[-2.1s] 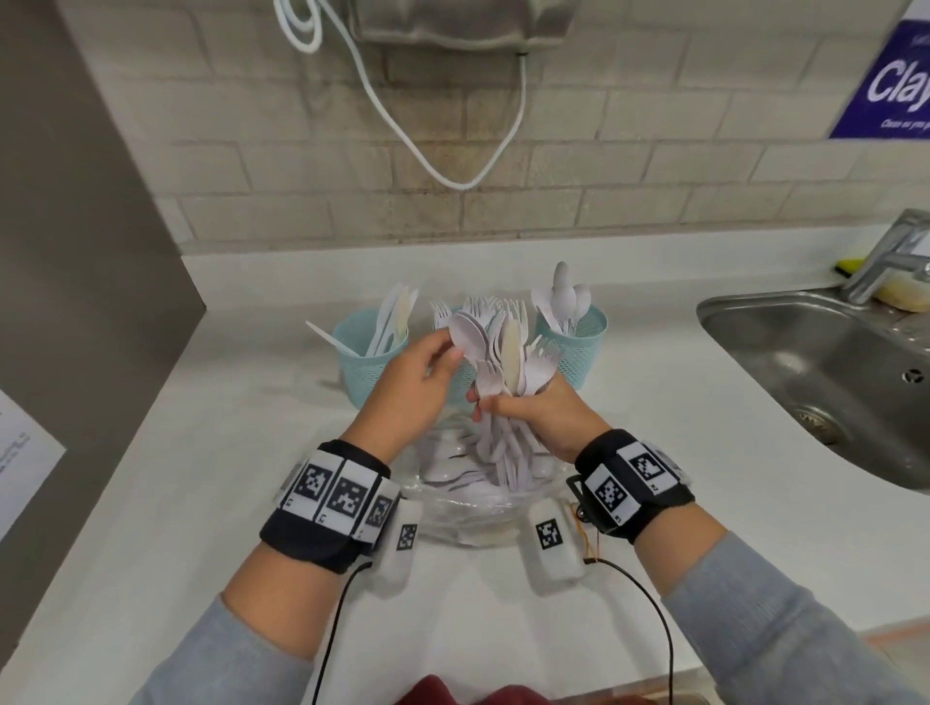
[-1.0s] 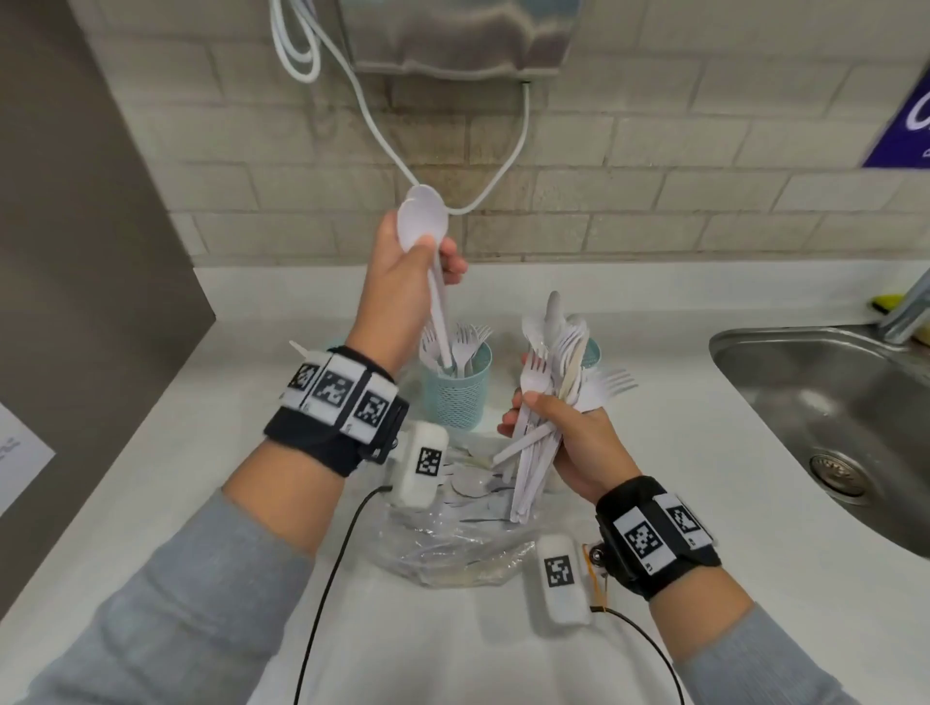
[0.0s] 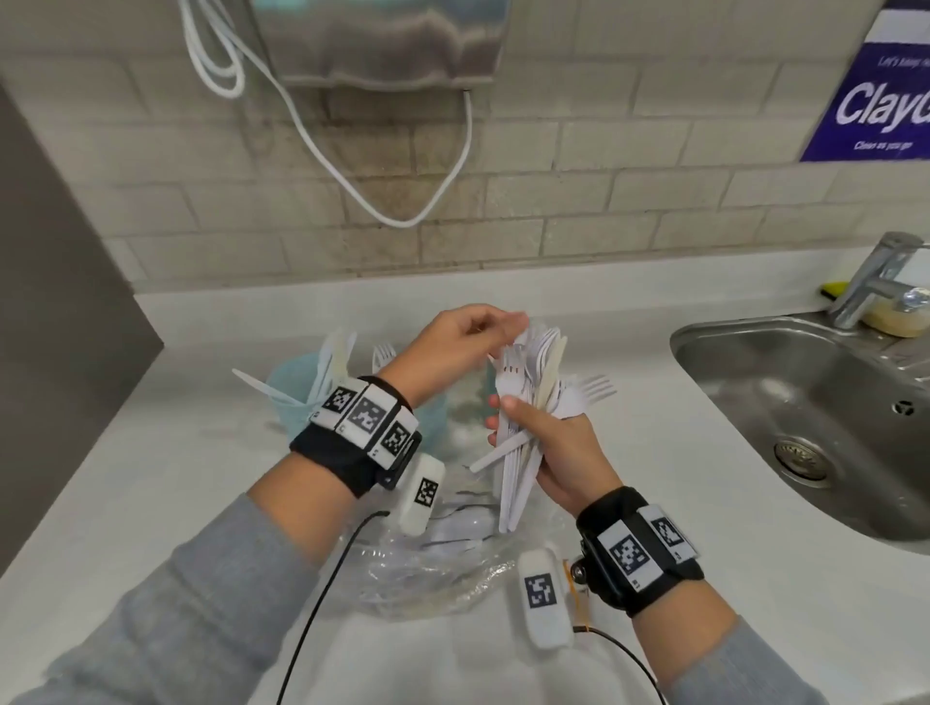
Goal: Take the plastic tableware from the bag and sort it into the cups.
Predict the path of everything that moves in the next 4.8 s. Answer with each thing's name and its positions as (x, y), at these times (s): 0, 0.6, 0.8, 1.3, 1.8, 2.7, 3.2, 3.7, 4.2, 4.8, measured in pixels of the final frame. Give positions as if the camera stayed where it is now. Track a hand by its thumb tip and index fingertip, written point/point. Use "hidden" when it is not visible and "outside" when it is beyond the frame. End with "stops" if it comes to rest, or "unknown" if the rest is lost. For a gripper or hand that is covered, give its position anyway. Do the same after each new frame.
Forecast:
bunch of plastic cutlery, mostly forks: (529, 419) (467, 399) (453, 407) (440, 408) (439, 409) (479, 403) (496, 396) (491, 397) (482, 398) (473, 402)
small bunch of white forks: hidden (388, 363) (372, 388) (340, 393) (357, 402) (333, 322) (410, 327) (419, 350) hidden hidden
white plastic spoon: hidden hidden hidden hidden hidden (462, 370) (483, 364) (475, 362) (456, 369) hidden
left hand: (523, 321)/(524, 329) (436, 344)/(421, 365) (423, 367)/(411, 383) (329, 330)/(332, 345) (410, 370)/(402, 366) (319, 291)/(314, 277) (428, 321)/(426, 304) (441, 345)/(392, 289) (443, 312)/(448, 312) (416, 331)/(402, 321)
right hand: (504, 401)/(498, 386) (434, 385)/(433, 367) (420, 395)/(413, 372) (400, 411)/(418, 423) (397, 408)/(412, 419) (456, 396)/(449, 405) (476, 388)/(468, 394) (467, 385)/(464, 390) (440, 418)/(467, 416) (434, 417)/(433, 394)

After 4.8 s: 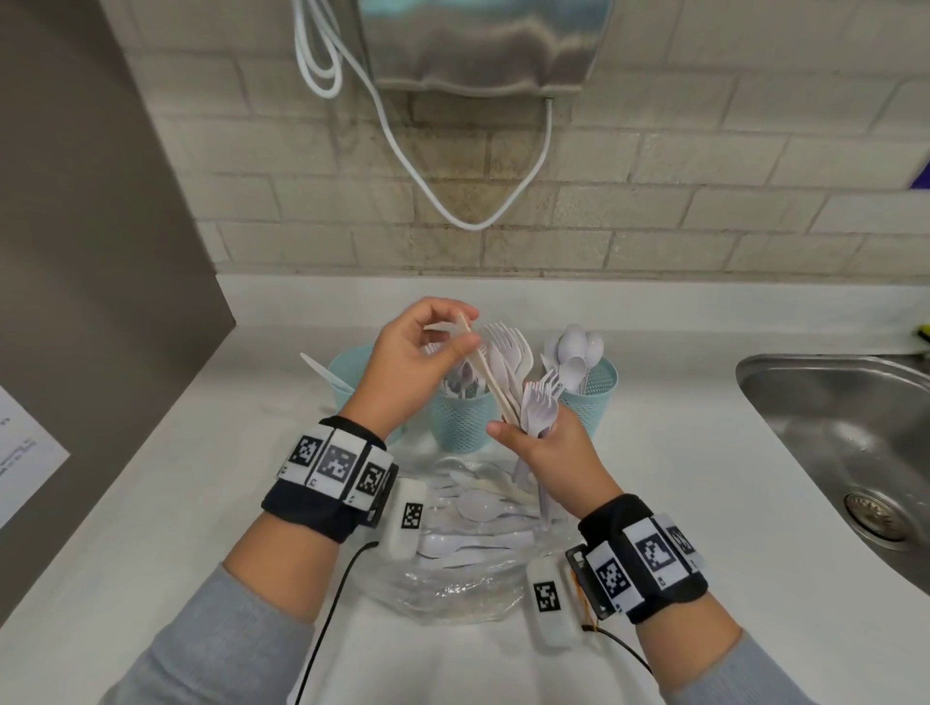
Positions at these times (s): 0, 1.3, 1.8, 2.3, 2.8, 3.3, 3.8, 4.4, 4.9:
bunch of plastic cutlery, mostly forks: (529, 411) (530, 422) (526, 422) (528, 422) (527, 413) (526, 403) (620, 403) (636, 352) (499, 312)
pair of plastic knives: (487, 369) (459, 386) (463, 369) (338, 285) (369, 346) (378, 361) hidden hidden hidden
white plastic spoon: hidden (510, 379) (511, 379) (512, 377) (510, 370) (507, 358) (569, 298) hidden hidden
left hand: (482, 335)/(469, 324) (503, 378)/(509, 364) (489, 362)/(489, 347) (326, 258)/(338, 239) (382, 345)/(362, 310) (505, 347)/(487, 348) (548, 265)/(559, 250) (546, 334)/(532, 305) (460, 350)/(464, 339)
right hand: (489, 421)/(489, 398) (489, 415)/(498, 410) (491, 414)/(489, 412) (501, 408)/(486, 396) (489, 406)/(481, 375) (488, 401)/(497, 411) (594, 385)/(594, 418) (597, 331)/(596, 344) (457, 314)/(467, 316)

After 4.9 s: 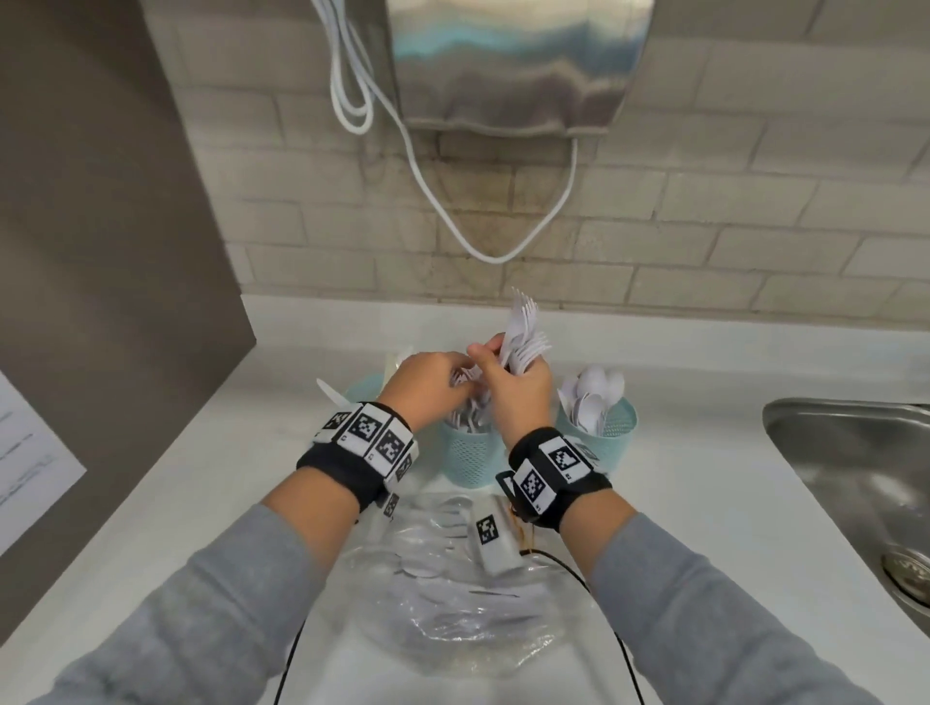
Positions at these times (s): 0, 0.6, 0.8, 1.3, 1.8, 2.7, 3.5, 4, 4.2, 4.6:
clear plastic bag: (458, 589) (458, 589) (458, 589) (458, 589) (464, 596) (452, 616) (449, 626) (442, 643) (443, 640) (437, 627)
bunch of plastic cutlery, mostly forks: (517, 349) (489, 380) (486, 386) (484, 391) hidden hidden hidden hidden hidden hidden
bunch of plastic cutlery, mostly spoons: hidden hidden hidden hidden hidden (438, 606) (448, 600) (446, 600) (447, 591) (461, 580)
left hand: (476, 384)/(481, 372) (518, 396)/(511, 318) (500, 378)/(491, 349) (492, 376)/(490, 356) (437, 596)/(446, 601) (393, 661)/(397, 514) (395, 657)/(413, 523) (389, 638)/(414, 519) (380, 621)/(408, 533) (354, 568)/(390, 517)
right hand: (474, 349)/(485, 352) (461, 403)/(465, 372) (453, 421)/(468, 382) (476, 405)/(512, 338) (494, 615)/(481, 625) (494, 662)/(456, 569) (491, 659)/(467, 571) (467, 655)/(460, 605) (461, 647)/(449, 594) (458, 617)/(463, 584)

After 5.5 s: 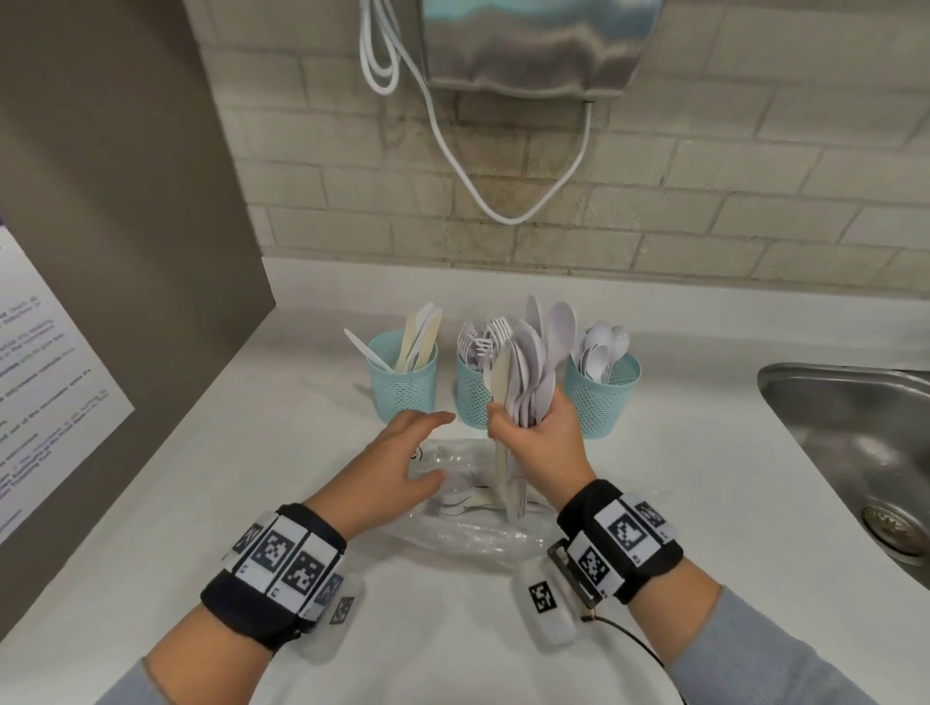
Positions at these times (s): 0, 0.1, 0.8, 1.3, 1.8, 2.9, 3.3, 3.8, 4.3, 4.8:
bunch of plastic cutlery, mostly spoons: (523, 395) (525, 404) (553, 388) (575, 380) (539, 398) (547, 414) (597, 415) (667, 425) (657, 420) (615, 396)
small bunch of white spoons: hidden hidden hidden hidden (496, 347) (515, 346) (520, 272) (639, 302) (637, 339) (630, 343)
left hand: (448, 467)/(456, 408) (464, 454)/(467, 399) (544, 474)/(519, 450) (490, 410)/(472, 414) (533, 386)/(526, 326) (534, 328)/(523, 322) (525, 224)/(523, 232) (664, 284)/(662, 273) (641, 348)/(652, 335) (600, 373)/(586, 371)
right hand: (490, 408)/(496, 392) (489, 418)/(498, 402) (521, 387)/(526, 381) (546, 366)/(545, 369) (498, 413)/(504, 404) (501, 422)/(509, 416) (558, 415)/(574, 429) (628, 403)/(625, 423) (618, 400)/(620, 440) (578, 392)/(584, 398)

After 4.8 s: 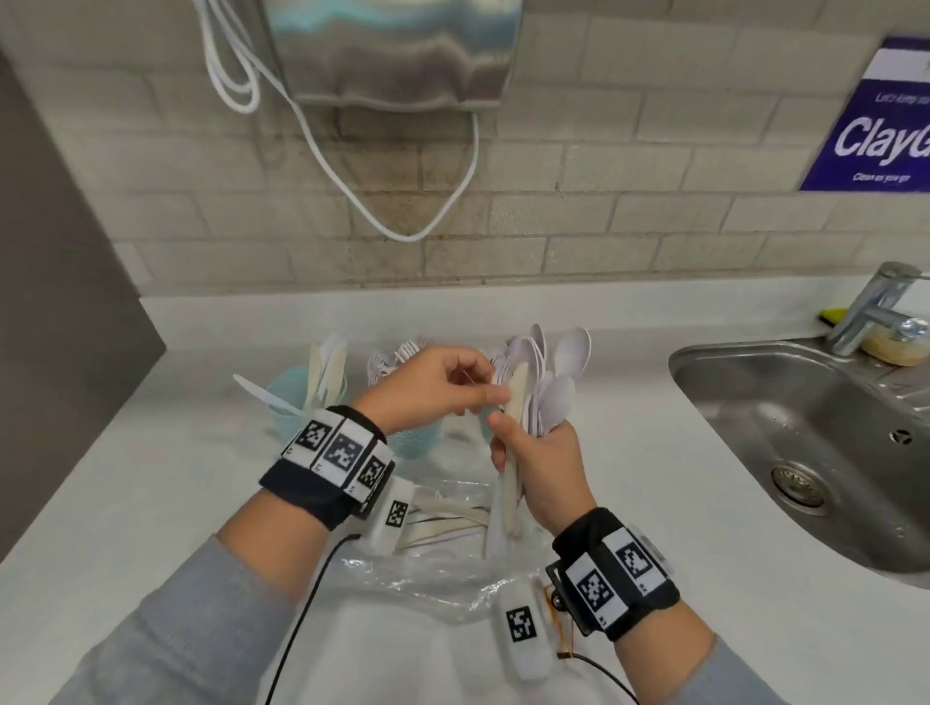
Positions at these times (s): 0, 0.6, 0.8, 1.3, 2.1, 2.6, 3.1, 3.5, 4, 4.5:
bunch of plastic cutlery, mostly spoons: (526, 414) (458, 431) (451, 429) (450, 432) (477, 434) (487, 426) (484, 425) (480, 428) (482, 428) (479, 445)
small bunch of white spoons: (538, 354) (522, 367) (522, 367) (522, 367) hidden hidden hidden hidden hidden hidden
white plastic fork: hidden (359, 342) (384, 368) (382, 369) (319, 280) (401, 324) (424, 360) hidden hidden hidden
small stack of white spoons: hidden hidden hidden hidden (447, 363) (464, 355) (457, 358) (451, 355) (370, 326) (410, 335)
left hand: (508, 392)/(496, 390) (388, 324)/(378, 315) (417, 363)/(417, 361) (413, 368)/(416, 363) (304, 242)/(312, 228) (410, 306)/(412, 295) (427, 357)/(431, 341) (448, 335)/(447, 330) (382, 297)/(378, 282) (403, 299)/(401, 291)
right hand: (490, 414)/(496, 419) (416, 436)/(424, 426) (405, 444)/(420, 448) (414, 428)/(401, 415) (457, 416)/(435, 408) (469, 407)/(451, 397) (463, 407)/(447, 407) (458, 415)/(449, 431) (462, 407)/(440, 398) (448, 421)/(425, 418)

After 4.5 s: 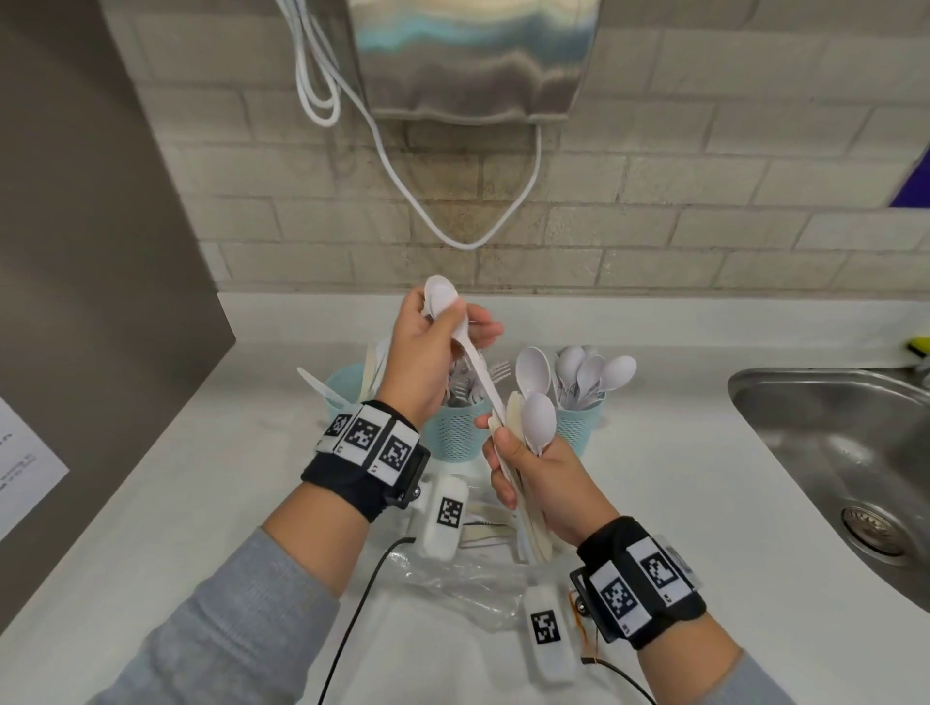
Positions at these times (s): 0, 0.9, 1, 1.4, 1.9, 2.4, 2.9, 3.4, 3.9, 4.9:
clear plastic bag: (477, 570) (477, 570) (477, 570) (477, 570) (477, 570) (477, 570) (477, 570) (477, 570) (477, 570) (450, 554)
bunch of plastic cutlery, mostly spoons: (526, 454) (542, 453) (542, 461) (549, 467) (610, 461) (608, 464) (615, 414) (381, 302) (367, 382) (367, 382)
small stack of white spoons: (465, 340) (491, 334) (531, 370) (527, 329) (589, 308) (597, 372) hidden hidden hidden hidden
left hand: (461, 305)/(459, 297) (532, 330)/(514, 316) (577, 395)/(543, 351) (530, 290)/(533, 278) (607, 283)/(608, 280) (604, 381)/(597, 361) (576, 354)/(563, 331) (365, 395)/(331, 352) (368, 411)/(323, 353) (431, 524)/(424, 498)
right hand: (497, 427)/(475, 422) (526, 403)/(509, 411) (529, 410)/(519, 420) (532, 408)/(521, 414) (608, 409)/(582, 421) (610, 405)/(584, 427) (616, 333)/(601, 372) (371, 234)/(392, 272) (318, 369)/(349, 334) (518, 536)/(511, 502)

